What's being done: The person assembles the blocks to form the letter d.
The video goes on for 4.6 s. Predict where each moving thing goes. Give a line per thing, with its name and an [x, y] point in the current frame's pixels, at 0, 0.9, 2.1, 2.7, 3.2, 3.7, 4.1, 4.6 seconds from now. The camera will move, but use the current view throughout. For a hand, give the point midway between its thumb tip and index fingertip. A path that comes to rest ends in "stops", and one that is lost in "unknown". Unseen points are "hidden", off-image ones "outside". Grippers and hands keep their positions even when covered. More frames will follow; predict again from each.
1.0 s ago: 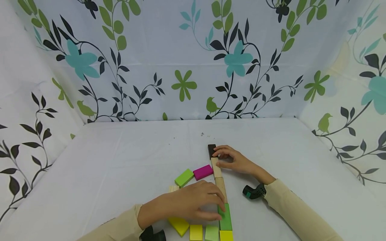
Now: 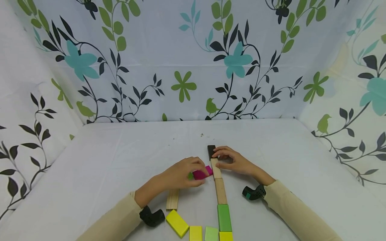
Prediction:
left hand: [203, 179] [200, 176] [200, 171] [198, 165] [197, 167] [201, 178] [204, 194] [206, 228]

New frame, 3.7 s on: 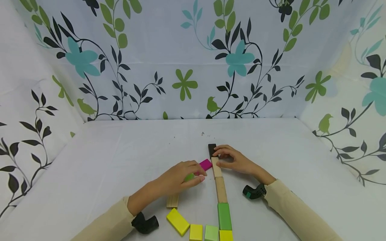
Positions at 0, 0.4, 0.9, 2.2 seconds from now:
left hand: [202, 177] [205, 193] [207, 227] [206, 234]

